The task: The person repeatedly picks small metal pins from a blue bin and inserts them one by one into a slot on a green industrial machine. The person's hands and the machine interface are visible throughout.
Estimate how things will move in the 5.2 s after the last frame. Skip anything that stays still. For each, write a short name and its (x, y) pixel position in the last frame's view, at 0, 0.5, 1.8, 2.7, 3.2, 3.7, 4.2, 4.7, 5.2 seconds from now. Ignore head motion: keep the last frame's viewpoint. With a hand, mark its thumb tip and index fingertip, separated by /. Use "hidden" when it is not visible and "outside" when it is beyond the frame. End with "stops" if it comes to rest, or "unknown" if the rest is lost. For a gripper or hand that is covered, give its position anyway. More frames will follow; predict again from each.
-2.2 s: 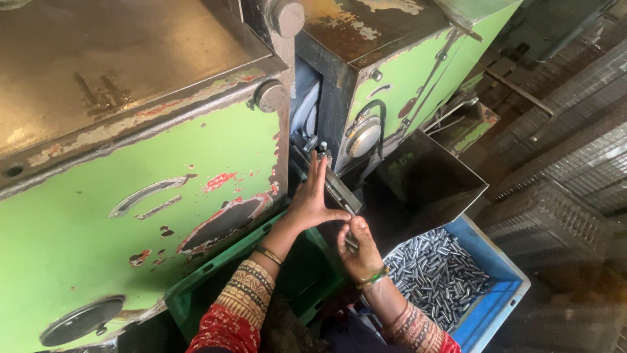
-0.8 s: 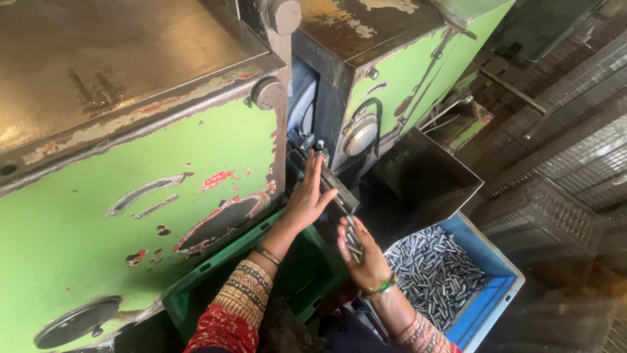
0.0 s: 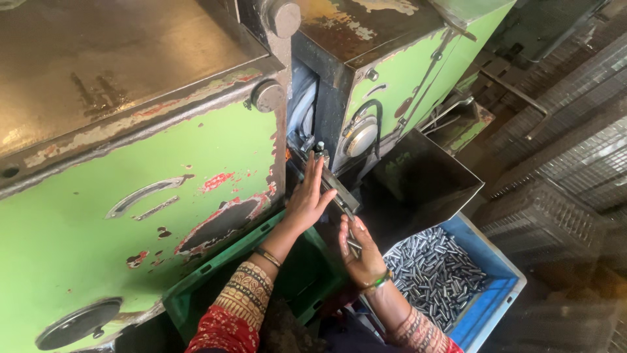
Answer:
handful of small metal pins: (353, 242) (346, 247) (355, 245) (350, 228) (344, 239) (349, 221) hidden hidden hidden
left hand: (338, 192)/(319, 155) (341, 199)/(320, 156) (338, 193)/(321, 157) (339, 195)/(320, 157) (346, 208)/(322, 156) (338, 194)/(320, 157) (343, 223)/(317, 158) (323, 213)/(299, 159) (320, 201)/(303, 161)
right hand: (356, 225)/(353, 218) (352, 237)/(342, 228) (360, 226)/(355, 220) (362, 228)/(352, 219) (354, 228)/(348, 226) (356, 228)/(352, 219) (349, 225)/(350, 224) (359, 274)/(383, 250) (356, 288)/(368, 264)

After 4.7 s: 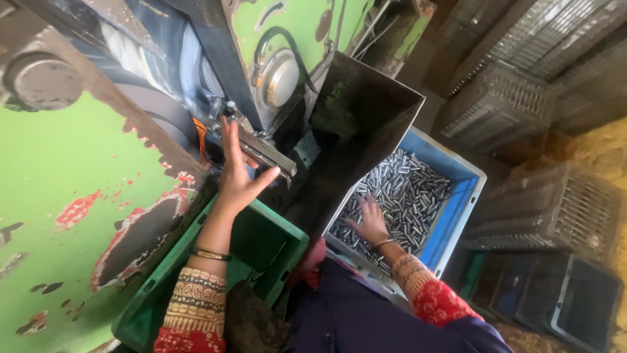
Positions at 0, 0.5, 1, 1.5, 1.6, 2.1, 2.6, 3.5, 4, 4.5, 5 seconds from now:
handful of small metal pins: hidden hidden hidden hidden hidden (365, 204) (374, 213) (332, 226) (295, 202) (308, 197) (304, 196)
left hand: (277, 169)/(228, 119) (271, 157)/(235, 119) (267, 138)/(241, 108) (257, 133)/(241, 110) (256, 131)/(242, 110) (255, 137)/(242, 116) (255, 147)/(236, 122) (264, 154)/(222, 118) (284, 176)/(224, 118) (275, 159)/(223, 114) (283, 171)/(226, 117)
right hand: (337, 214)/(354, 183) (338, 227)/(344, 200) (343, 210)/(345, 182) (351, 209)/(357, 191) (351, 209)/(355, 192) (352, 199)/(356, 188) (378, 202)/(369, 195) (335, 216)/(318, 203) (293, 176)/(281, 184) (309, 180)/(298, 174) (310, 174)/(304, 175)

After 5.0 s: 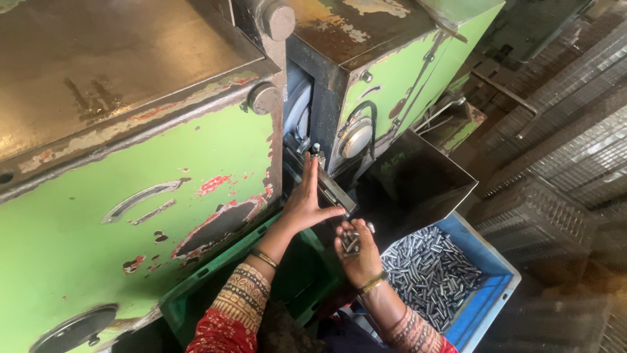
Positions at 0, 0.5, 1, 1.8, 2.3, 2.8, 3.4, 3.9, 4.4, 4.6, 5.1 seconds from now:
left hand: (344, 211)/(311, 155) (341, 210)/(310, 154) (342, 202)/(314, 154) (341, 205)/(314, 156) (332, 191)/(314, 158) (344, 214)/(314, 157) (342, 207)/(313, 156) (339, 204)/(313, 157) (343, 214)/(313, 157) (342, 205)/(314, 155) (341, 207)/(316, 156)
right hand: (362, 223)/(355, 222) (360, 228)/(351, 220) (356, 224)/(350, 216) (357, 234)/(347, 227) (362, 224)/(352, 222) (364, 218)/(353, 226) (354, 220)/(350, 219) (355, 232)/(346, 224) (361, 223)/(348, 228) (358, 236)/(340, 225) (352, 219)/(348, 217)

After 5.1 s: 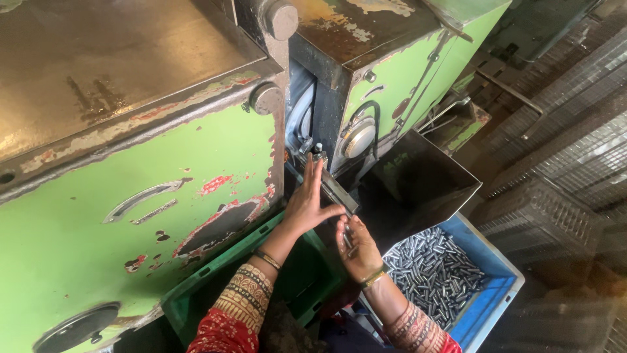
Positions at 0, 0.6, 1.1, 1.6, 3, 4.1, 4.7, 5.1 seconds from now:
left hand: (344, 208)/(319, 157) (340, 199)/(319, 158) (346, 214)/(319, 158) (339, 195)/(319, 157) (344, 222)/(317, 161) (320, 205)/(302, 164) (320, 188)/(309, 158) (315, 182)/(308, 159)
right hand: (354, 220)/(351, 217) (358, 232)/(353, 223) (357, 229)/(348, 224) (356, 233)/(348, 222) (349, 220)/(352, 220) (374, 304)/(400, 283) (378, 306)/(385, 277) (384, 295)/(392, 279)

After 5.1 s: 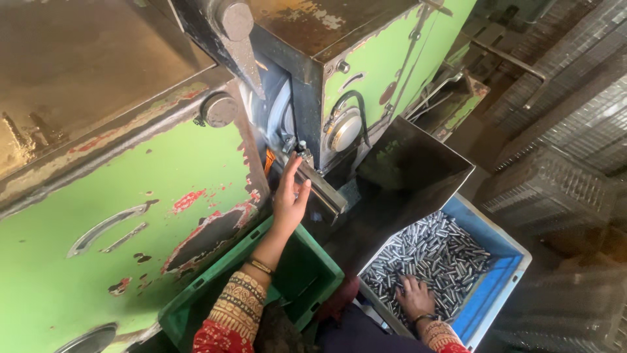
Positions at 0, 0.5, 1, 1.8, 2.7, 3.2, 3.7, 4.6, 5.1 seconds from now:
handful of small metal pins: hidden (412, 285) (428, 283) (416, 279) (343, 248) (341, 246) (341, 243) (343, 235) (341, 242)
left hand: (308, 181)/(298, 158) (305, 181)/(298, 160) (307, 184)/(298, 163) (306, 188)/(294, 163) (330, 214)/(288, 157) (315, 190)/(292, 157) (331, 211)/(292, 156) (333, 216)/(295, 158) (322, 194)/(297, 156)
right hand: (393, 286)/(400, 269) (402, 272)/(407, 261) (441, 252)/(427, 252) (427, 266)/(415, 254) (345, 232)/(337, 222) (358, 231)/(338, 227) (351, 224)/(338, 222) (348, 217)/(341, 214) (346, 232)/(342, 222)

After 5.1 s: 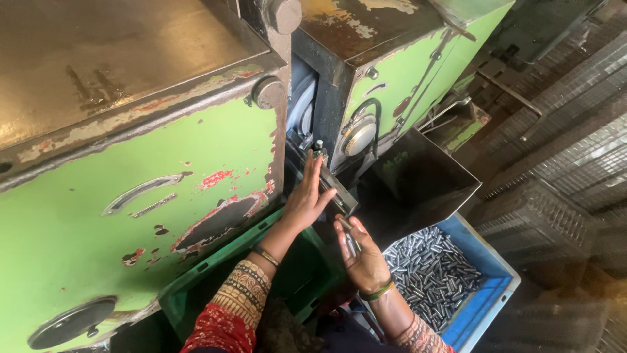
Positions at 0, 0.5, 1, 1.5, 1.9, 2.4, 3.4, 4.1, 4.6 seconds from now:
left hand: (337, 192)/(317, 154) (347, 217)/(318, 154) (343, 199)/(318, 154) (343, 207)/(317, 155) (342, 202)/(317, 153) (342, 203)/(318, 154) (344, 210)/(316, 154) (338, 191)/(318, 152) (342, 199)/(318, 153)
right hand: (355, 230)/(352, 221) (355, 221)/(352, 219) (353, 237)/(344, 226) (351, 219)/(348, 216) (349, 239)/(340, 226) (350, 219)/(349, 215) (353, 213)/(346, 214) (355, 219)/(352, 216) (350, 237)/(337, 228)

